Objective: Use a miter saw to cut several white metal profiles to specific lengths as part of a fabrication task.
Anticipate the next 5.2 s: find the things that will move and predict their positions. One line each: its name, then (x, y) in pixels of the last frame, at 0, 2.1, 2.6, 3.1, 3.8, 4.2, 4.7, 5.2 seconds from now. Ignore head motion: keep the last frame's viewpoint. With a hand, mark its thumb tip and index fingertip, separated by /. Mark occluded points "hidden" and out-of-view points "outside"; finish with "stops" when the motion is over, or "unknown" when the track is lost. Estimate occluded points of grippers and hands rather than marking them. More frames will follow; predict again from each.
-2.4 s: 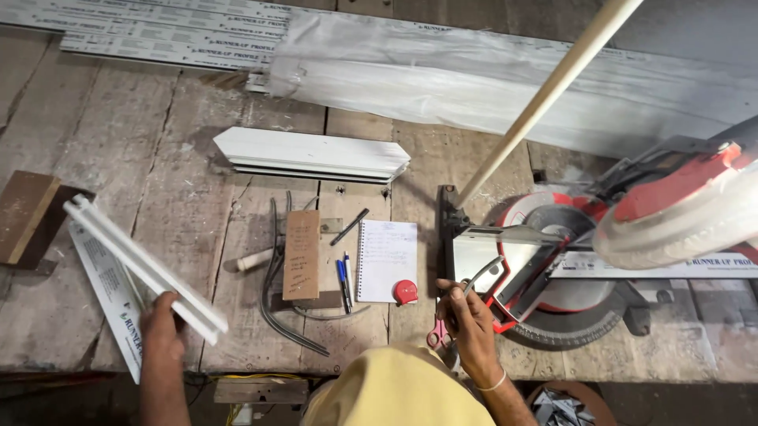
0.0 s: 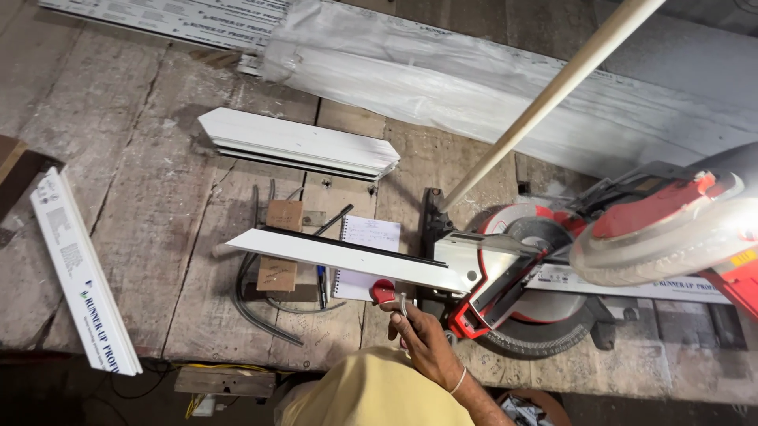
gray rubber gasket strip: (403, 308) (395, 307) (397, 305) (396, 302) (441, 330) (480, 368) stops
right hand: (393, 316)/(382, 307) (386, 317)/(375, 311) (388, 315)/(377, 310) (393, 314)/(394, 314) (446, 325)/(438, 316) (470, 307)/(471, 298) (472, 291)/(472, 288) (466, 291)/(465, 288)

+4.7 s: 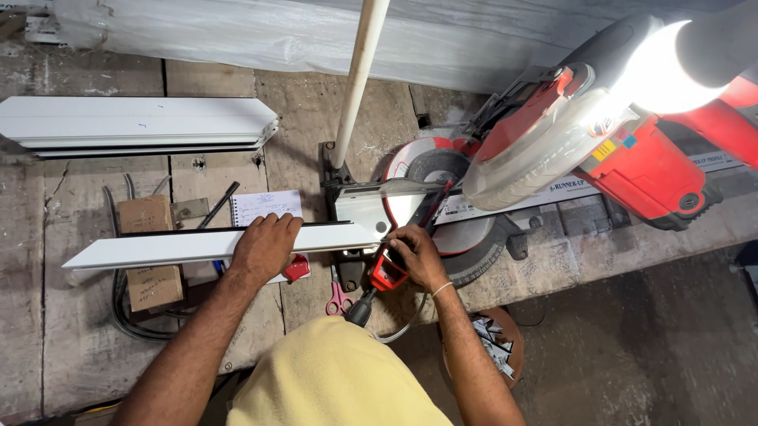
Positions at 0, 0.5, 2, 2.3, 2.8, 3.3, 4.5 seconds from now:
gray rubber gasket strip: (415, 315) (414, 314) (411, 261) (396, 240) (401, 239) (391, 247) (347, 246)
right hand: (391, 242)/(390, 238) (385, 243)/(384, 240) (345, 268)/(349, 247) (289, 284)/(290, 261) (322, 272)/(326, 255) (342, 274)/(348, 262) (300, 283)/(310, 273)

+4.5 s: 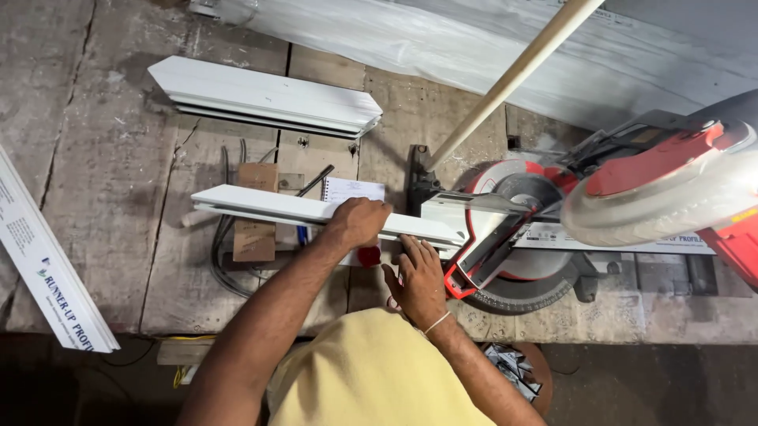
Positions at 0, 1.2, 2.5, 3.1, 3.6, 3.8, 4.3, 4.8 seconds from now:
white mitered profile: (328, 217) (325, 212) (343, 221) (341, 222) (341, 222) (341, 222) (341, 222) (340, 214)
gray rubber gasket strip: hidden hidden hidden (264, 271) (387, 284) (412, 282) (445, 275) (483, 269)
left hand: (372, 232)/(379, 217) (375, 224)/(381, 213) (319, 214)/(328, 205) (292, 285)/(289, 272) (380, 293)/(377, 288) (406, 295)/(401, 288) (409, 272)/(407, 237) (378, 240)/(382, 201)
right hand: (386, 267)/(397, 261) (381, 268)/(389, 255) (398, 250)/(398, 213) (385, 281)/(393, 261) (390, 277)/(382, 267) (422, 258)/(412, 246) (494, 269)/(492, 265) (492, 243)/(491, 238)

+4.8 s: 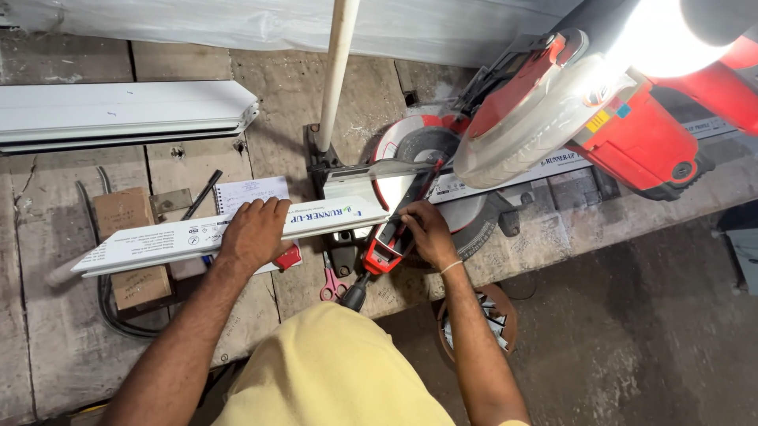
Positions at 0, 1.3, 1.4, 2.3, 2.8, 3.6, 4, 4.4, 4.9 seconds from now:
gray rubber gasket strip: (403, 246) (416, 241) (441, 265) (427, 241) (400, 230) (365, 229) (353, 230) (342, 231) hidden
left hand: (288, 247)/(281, 206) (287, 244)/(280, 210) (287, 246)/(279, 211) (294, 243)/(285, 210) (289, 242)/(284, 209) (293, 239)/(286, 205) (297, 239)/(290, 219) (286, 247)/(278, 211) (295, 247)/(283, 213)
right hand: (404, 218)/(403, 213) (393, 225)/(396, 207) (388, 234)/(390, 224) (347, 258)/(361, 257) (288, 282)/(302, 271) (283, 280)/(301, 270) (309, 272)/(321, 267) (300, 273)/(316, 269) (307, 271)/(322, 270)

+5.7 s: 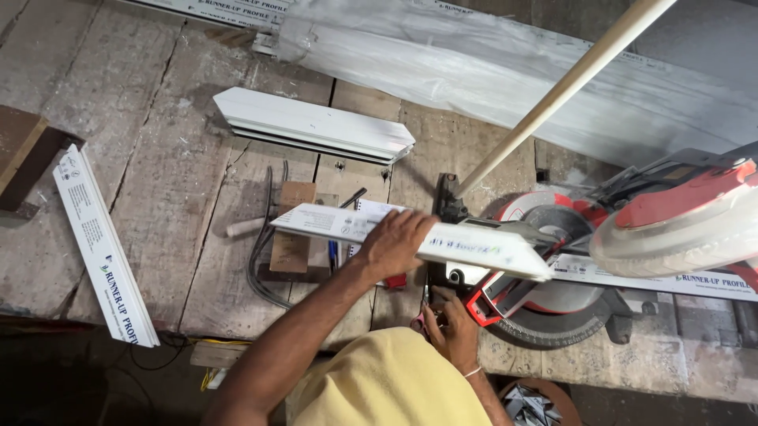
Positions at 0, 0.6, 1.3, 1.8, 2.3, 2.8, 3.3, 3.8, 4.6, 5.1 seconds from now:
white mitered profile: (410, 239) (291, 194) (315, 97) (315, 103) (321, 103) stops
white mitered profile: (104, 246) (104, 246) (104, 246) (104, 246) (104, 246) (104, 246) (146, 240) (338, 229) (366, 242) (366, 242)
gray rubber gasket strip: (252, 266) (252, 266) (252, 266) (252, 266) (285, 230) (395, 203) (408, 227) (496, 254) (511, 288) (529, 286)
left hand: (416, 262)/(423, 224) (304, 204)/(309, 188) (140, 263)/(88, 268) (193, 247)/(169, 243) (282, 236)/(278, 237) (213, 250)/(194, 252) (185, 268)/(195, 269) (412, 256)/(415, 249) (475, 307)/(476, 308) (472, 295)/(465, 292)
right hand: (424, 309)/(432, 308) (350, 220)/(354, 182) (326, 108)/(331, 84) (328, 124)/(328, 89) (345, 225)/(351, 209) (393, 217)/(378, 221) (410, 241)/(402, 235) (497, 266)/(490, 253) (498, 315)/(498, 298) (497, 297)/(496, 291)

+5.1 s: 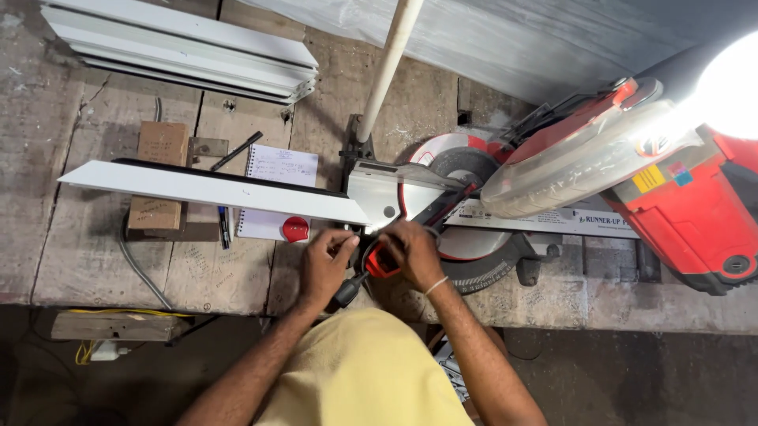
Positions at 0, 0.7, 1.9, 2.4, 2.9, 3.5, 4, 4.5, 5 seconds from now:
white mitered profile: (213, 192) (220, 192) (218, 193) (221, 197) (218, 194) (219, 194) (221, 192) (238, 198) (236, 198)
gray rubber gasket strip: (420, 230) (438, 218) (412, 215) (402, 215) (394, 215) (382, 228) (378, 226) (377, 230) (375, 231)
left hand: (355, 242)/(350, 239) (339, 226)/(329, 188) (324, 216)/(330, 194) (327, 216)/(335, 193) (327, 211)/(335, 191) (326, 210)/(334, 189) (326, 213)/(335, 190) (333, 210)/(340, 195) (331, 210)/(339, 196)
right hand: (379, 243)/(379, 237) (377, 227)/(379, 220) (372, 246)/(375, 232) (358, 249)/(366, 231) (310, 250)/(319, 237) (312, 249)/(326, 241) (308, 249)/(324, 246) (309, 252)/(326, 254) (318, 249)/(334, 253)

